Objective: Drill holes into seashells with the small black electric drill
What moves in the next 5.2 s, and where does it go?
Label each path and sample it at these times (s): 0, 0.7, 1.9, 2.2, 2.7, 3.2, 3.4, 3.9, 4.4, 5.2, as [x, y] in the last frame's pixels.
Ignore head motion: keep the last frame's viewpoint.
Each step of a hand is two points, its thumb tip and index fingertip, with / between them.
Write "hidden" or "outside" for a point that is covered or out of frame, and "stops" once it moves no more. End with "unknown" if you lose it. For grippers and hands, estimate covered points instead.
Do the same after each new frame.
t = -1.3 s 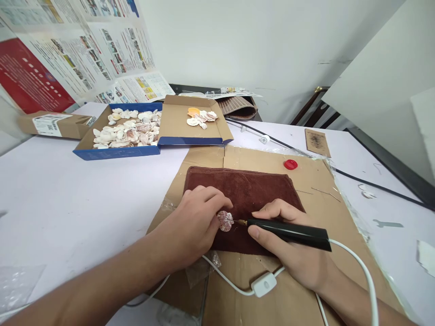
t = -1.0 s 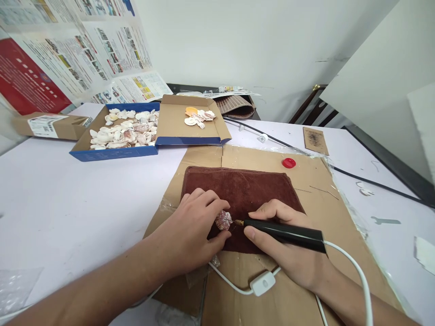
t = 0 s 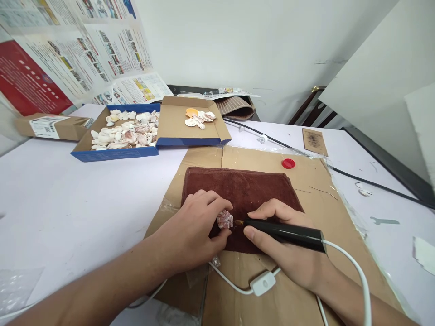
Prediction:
small black electric drill with white cord: [283, 233] [281, 231] [284, 237] [282, 238] [285, 244] [285, 241] [283, 237] [283, 237] [283, 237] [323, 240]
left hand: [222, 225]/[232, 213] [212, 225]/[243, 203] [225, 228]/[233, 207] [225, 226]/[233, 205] [223, 227]/[235, 206] [224, 228]/[238, 207] [224, 228]/[240, 209] [217, 229]/[245, 212] [223, 225]/[247, 215] [222, 224]/[236, 208]
right hand: [246, 223]/[251, 225] [245, 224]/[250, 227] [246, 228]/[252, 231] [248, 229]/[251, 233] [250, 231]/[254, 237] [250, 229]/[251, 233] [250, 228]/[253, 232] [248, 226]/[250, 229] [247, 227]/[250, 229] [269, 218]/[282, 222]

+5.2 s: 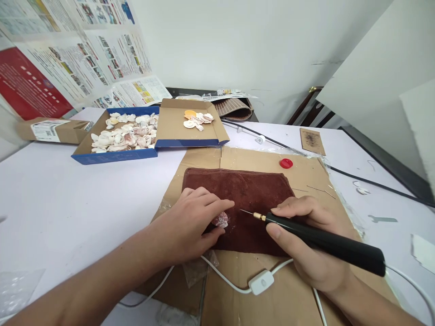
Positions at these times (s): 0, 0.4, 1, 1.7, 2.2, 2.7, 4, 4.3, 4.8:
small black electric drill with white cord: [318, 238] [308, 223] [285, 231] [282, 232] [278, 229] [278, 230] [282, 234] stops
small ribbed seashell, pink and white: [220, 219] [217, 206] [226, 215] [226, 216] [224, 217] [225, 218] [227, 219] stops
left hand: [221, 224]/[234, 208] [213, 196]/[219, 201] [220, 219]/[228, 209] [222, 219]/[231, 212] [223, 223]/[231, 209] [225, 221]/[227, 218] [218, 224]/[239, 204] [218, 226]/[244, 206] [215, 224]/[243, 211]
right hand: [266, 217]/[278, 220] [263, 209]/[273, 209] [249, 221]/[253, 221] [248, 222]/[252, 222] [244, 220]/[248, 220] [244, 221]/[247, 221] [248, 224]/[249, 224] stops

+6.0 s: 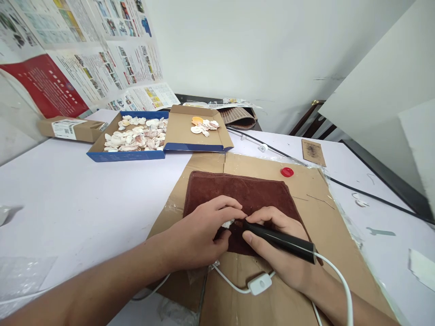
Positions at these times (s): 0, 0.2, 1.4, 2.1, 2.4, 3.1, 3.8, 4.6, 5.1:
small black electric drill with white cord: [278, 239] [279, 241] [278, 243] [283, 245] [283, 246] [302, 249] [304, 230] [276, 234] [275, 234]
left hand: [224, 229]/[249, 220] [223, 229]/[248, 220] [220, 225]/[230, 221] [221, 227]/[241, 211] [218, 226]/[243, 213] [228, 235]/[228, 217] [218, 227]/[231, 218] [214, 226]/[222, 219] [216, 225]/[223, 220]
right hand: [248, 228]/[246, 226] [250, 229]/[249, 226] [247, 232]/[246, 230] [250, 232]/[250, 232] [250, 233]/[250, 233] [262, 230]/[265, 231] [273, 220]/[276, 205] [249, 228]/[255, 230] [248, 229]/[255, 231]

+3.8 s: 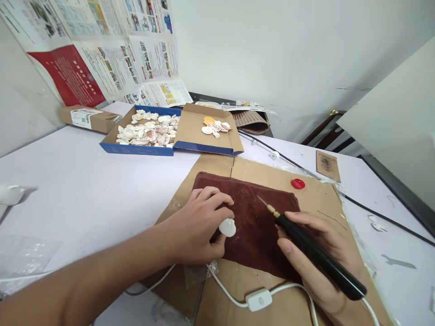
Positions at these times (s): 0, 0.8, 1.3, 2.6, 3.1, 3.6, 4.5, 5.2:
small black electric drill with white cord: [315, 252] [282, 251] [281, 251] [297, 260] stops
small ribbed seashell, pink and white: [228, 227] [225, 229] [226, 228] [230, 235] stops
left hand: [220, 233]/[234, 225] [217, 231]/[225, 226] [218, 231]/[226, 227] [229, 240]/[231, 232] [226, 240]/[228, 239] [226, 239]/[229, 237] [226, 240]/[228, 239] [226, 241]/[227, 240]
right hand: [280, 235]/[285, 220] [253, 240]/[260, 243] [252, 241]/[259, 243] [254, 239]/[259, 244] [253, 242]/[257, 244] [254, 242]/[256, 243] [255, 240]/[258, 246] [252, 240]/[261, 249]

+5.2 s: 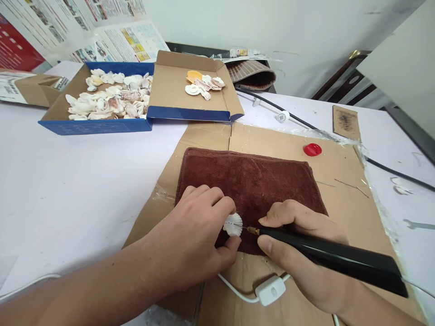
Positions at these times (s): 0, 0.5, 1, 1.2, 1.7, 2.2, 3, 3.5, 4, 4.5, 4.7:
small black electric drill with white cord: [326, 254] [326, 253] [324, 258] [323, 260] [303, 247] [278, 234] [310, 260] [270, 194] [294, 295] [262, 183] [295, 212]
left hand: [227, 229]/[229, 227] [227, 228]/[230, 226] [227, 227]/[231, 226] [227, 229]/[230, 226] [229, 230]/[227, 225] [221, 229]/[221, 216] [222, 224]/[218, 224] [222, 225]/[217, 226] stops
right hand: [262, 228]/[274, 240] [263, 230]/[275, 242] [260, 231]/[275, 250] [259, 231]/[277, 252] [254, 228]/[275, 252] [236, 223]/[256, 248] [252, 231]/[276, 255] [236, 207]/[254, 217] [242, 244]/[267, 278] [236, 200]/[255, 204] [253, 215]/[272, 224]

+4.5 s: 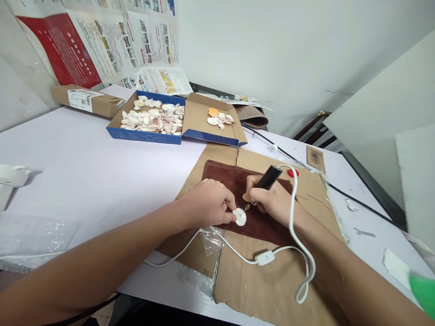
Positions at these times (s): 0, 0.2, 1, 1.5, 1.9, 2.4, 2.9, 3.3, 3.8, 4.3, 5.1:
small black electric drill with white cord: [263, 185] [282, 203] [271, 192] [370, 219] [314, 212] [308, 210] [308, 211] [304, 213] [302, 215] [303, 215] [285, 224]
left hand: [233, 217]/[231, 216] [233, 217]/[232, 217] [233, 218]/[231, 217] [234, 207]/[231, 205] [227, 200]/[229, 203] [232, 214]/[235, 212] [232, 218]/[237, 211] [232, 219]/[238, 212] [231, 218]/[236, 214] [231, 217]/[236, 211] [235, 221]/[238, 216]
right hand: [246, 195]/[259, 198] [257, 206]/[268, 212] [250, 200]/[262, 205] [304, 198]/[311, 204] [284, 202]/[288, 211] [278, 202]/[279, 207] [276, 201]/[277, 207] [274, 203]/[276, 210] [275, 204]/[277, 210] [272, 204]/[274, 209] [256, 217]/[261, 219]

